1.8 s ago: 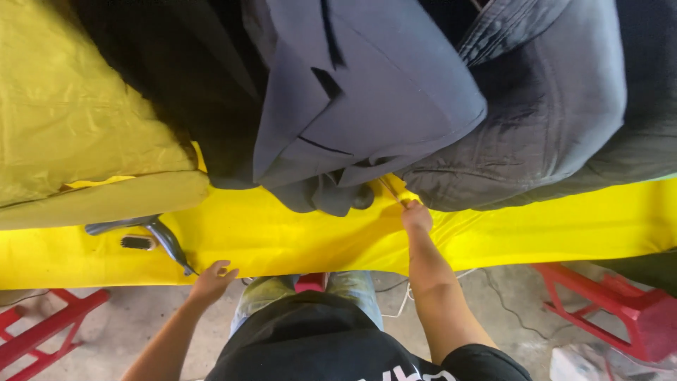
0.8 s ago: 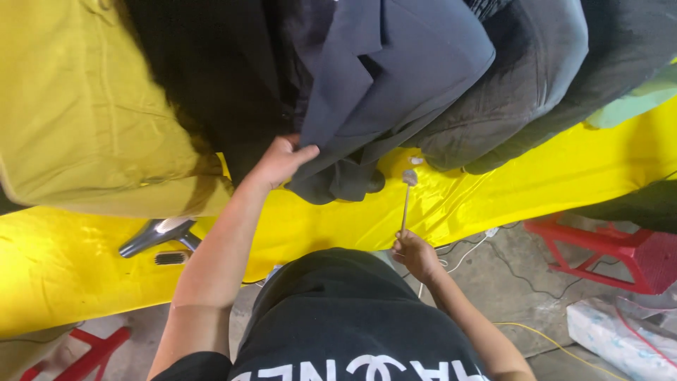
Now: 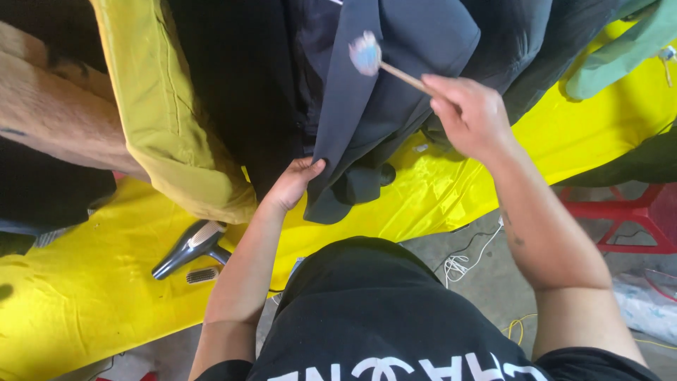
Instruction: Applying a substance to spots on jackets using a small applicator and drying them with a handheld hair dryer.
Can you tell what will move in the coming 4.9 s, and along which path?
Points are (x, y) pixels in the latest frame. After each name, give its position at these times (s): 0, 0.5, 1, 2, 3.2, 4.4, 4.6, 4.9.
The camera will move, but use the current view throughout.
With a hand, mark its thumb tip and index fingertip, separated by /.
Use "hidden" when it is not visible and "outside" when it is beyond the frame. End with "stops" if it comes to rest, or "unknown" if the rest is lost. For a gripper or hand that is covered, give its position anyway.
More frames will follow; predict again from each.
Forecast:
wooden stick applicator with cloth tip: (400, 74) (358, 149) (347, 162) (366, 128) (354, 162) (351, 173) (374, 125) (372, 142)
left hand: (324, 161)/(335, 164) (327, 167)/(336, 163) (323, 177)/(329, 163) (323, 169)/(332, 157) (326, 165)/(330, 159) (327, 174)/(329, 166) (329, 174)/(330, 165) (334, 175)/(330, 166)
right hand: (432, 98)/(422, 82) (390, 154)/(378, 147) (374, 168)/(361, 163) (391, 148)/(386, 135) (378, 174)/(372, 163) (375, 182)/(368, 174) (396, 144)/(394, 133) (391, 156)/(391, 149)

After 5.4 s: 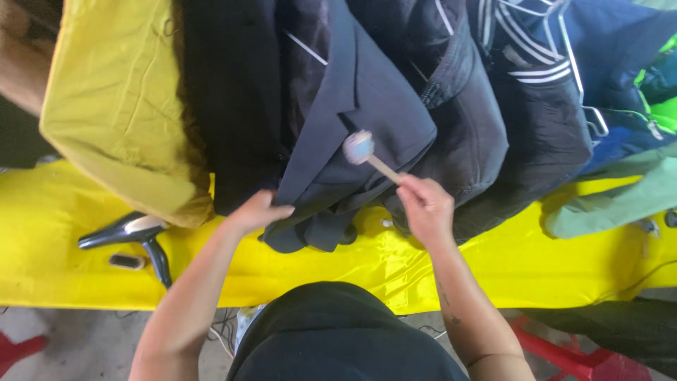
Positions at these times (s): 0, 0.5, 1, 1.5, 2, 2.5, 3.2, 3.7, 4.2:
wooden stick applicator with cloth tip: (382, 167) (369, 149) (362, 139) (340, 237) (363, 260) (359, 255) (364, 251) (360, 251) (360, 256)
dark blue-grey blazer: (323, 132) (324, 124) (323, 130) (322, 142) (298, 164) (289, 164) (293, 162) (298, 158) (304, 158)
left hand: (294, 210)/(289, 201) (315, 155)/(314, 151) (300, 179)/(304, 173) (307, 183)/(300, 178) (281, 166)/(283, 164) (258, 145)/(258, 145) (261, 153)/(262, 152) (269, 166)/(269, 162) (274, 178)/(272, 174)
right hand: (396, 189)/(396, 179) (383, 177)/(381, 168) (376, 167)/(379, 155) (356, 252)/(353, 244) (369, 277)/(369, 275) (359, 273)/(361, 269) (363, 270)/(365, 262) (361, 269)/(364, 262) (360, 274)/(363, 268)

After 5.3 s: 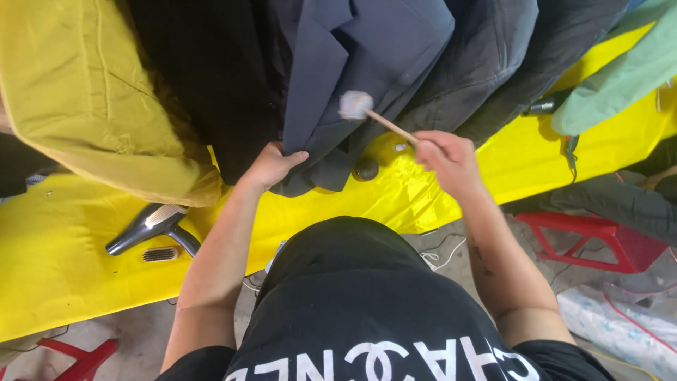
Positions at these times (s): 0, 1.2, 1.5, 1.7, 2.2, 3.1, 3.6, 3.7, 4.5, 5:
wooden stick applicator with cloth tip: (388, 124) (323, 125) (352, 81) (342, 108) (352, 100) (348, 109) (341, 131) (363, 91) (333, 141) (347, 115)
right hand: (419, 141)/(412, 133) (354, 142)/(346, 133) (380, 108)/(374, 96) (366, 132)/(363, 122) (370, 129)/(372, 124) (369, 135)/(368, 126) (361, 154)/(361, 144) (382, 122)/(382, 110) (353, 161)/(353, 151) (364, 144)/(364, 131)

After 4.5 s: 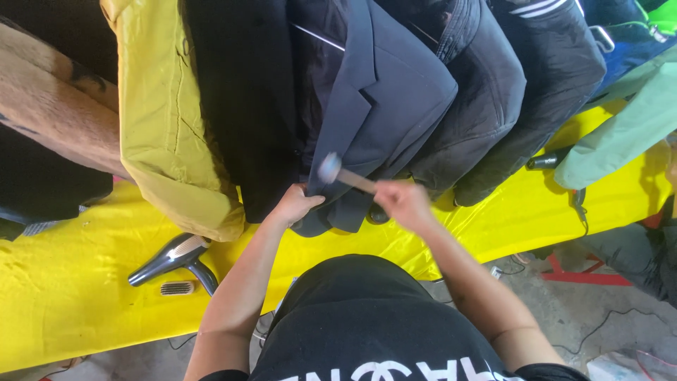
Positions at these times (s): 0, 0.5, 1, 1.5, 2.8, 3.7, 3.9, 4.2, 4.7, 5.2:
wooden stick applicator with cloth tip: (354, 180) (368, 158) (380, 141) (390, 125) (348, 180) (369, 112) (346, 147) (371, 121) (364, 138) (376, 124)
left hand: (321, 200)/(321, 195) (324, 198)/(321, 194) (331, 194)/(325, 191) stops
right hand: (372, 199)/(372, 190) (383, 183)/(383, 172) (394, 168)/(395, 157) (401, 153)/(403, 142) (367, 194)/(365, 185) (383, 144)/(384, 131) (367, 164)/(364, 155) (385, 148)/(384, 137) (381, 164)/(380, 154) (388, 151)/(389, 139)

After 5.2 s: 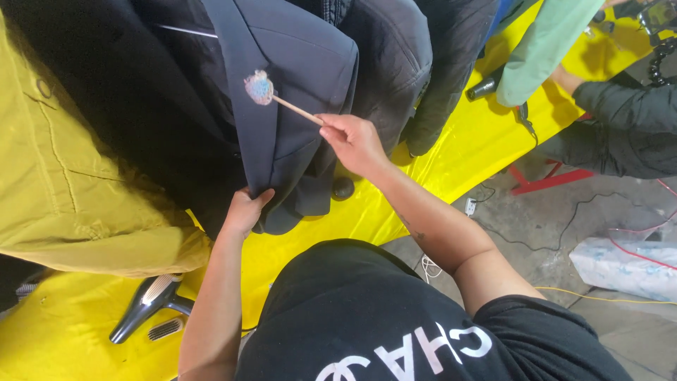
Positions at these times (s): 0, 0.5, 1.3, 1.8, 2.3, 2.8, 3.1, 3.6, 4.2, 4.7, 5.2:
wooden stick applicator with cloth tip: (294, 108) (296, 117) (304, 145) (317, 133) (293, 76) (283, 132) (318, 93) (308, 142) (323, 193) (342, 190) (358, 194)
dark blue-grey blazer: (254, 116) (259, 116) (264, 114) (262, 112) (259, 115) (260, 118) (265, 136) (264, 159) (237, 165) (254, 158) (250, 156)
left hand: (274, 190)/(272, 192) (276, 190)/(272, 191) (275, 191)/(274, 190) (272, 191)/(272, 192) (276, 191)/(275, 196) (272, 187)/(268, 188) (274, 184)/(268, 185) (250, 170)/(248, 166) (182, 158)/(184, 158) (221, 181)/(221, 180) (205, 172)/(206, 174)
right hand: (316, 132)/(312, 119) (323, 141)/(319, 130) (324, 164)/(323, 154) (335, 154)/(333, 144) (321, 101)/(317, 92) (310, 142)/(305, 131) (337, 110)/(330, 102) (336, 158)/(332, 149) (337, 206)/(334, 203) (352, 204)/(356, 206) (366, 200)/(367, 205)

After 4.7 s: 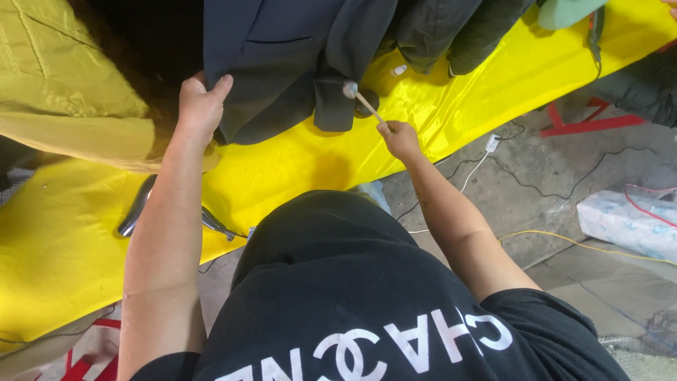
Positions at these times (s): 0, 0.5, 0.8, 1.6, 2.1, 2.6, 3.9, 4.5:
wooden stick applicator with cloth tip: (367, 106) (382, 114) (379, 115) (383, 112) (365, 96) (302, 88) (301, 5) outside
dark blue-grey blazer: (270, 48) (264, 45) (273, 47) (292, 27) (291, 4) outside outside outside
left hand: (229, 73)/(229, 73) (209, 60)/(211, 62) (220, 62)/(219, 65) (255, 76)/(258, 73) (265, 76)/(262, 70) (280, 109)/(266, 103) (272, 30)/(259, 20) (287, 18)/(284, 16)
right hand: (377, 123)/(380, 126) (391, 121)/(391, 127) (389, 125)/(387, 129) (397, 124)/(396, 126) (389, 112)/(389, 117) (337, 101)/(330, 91) (341, 37)/(334, 19) outside

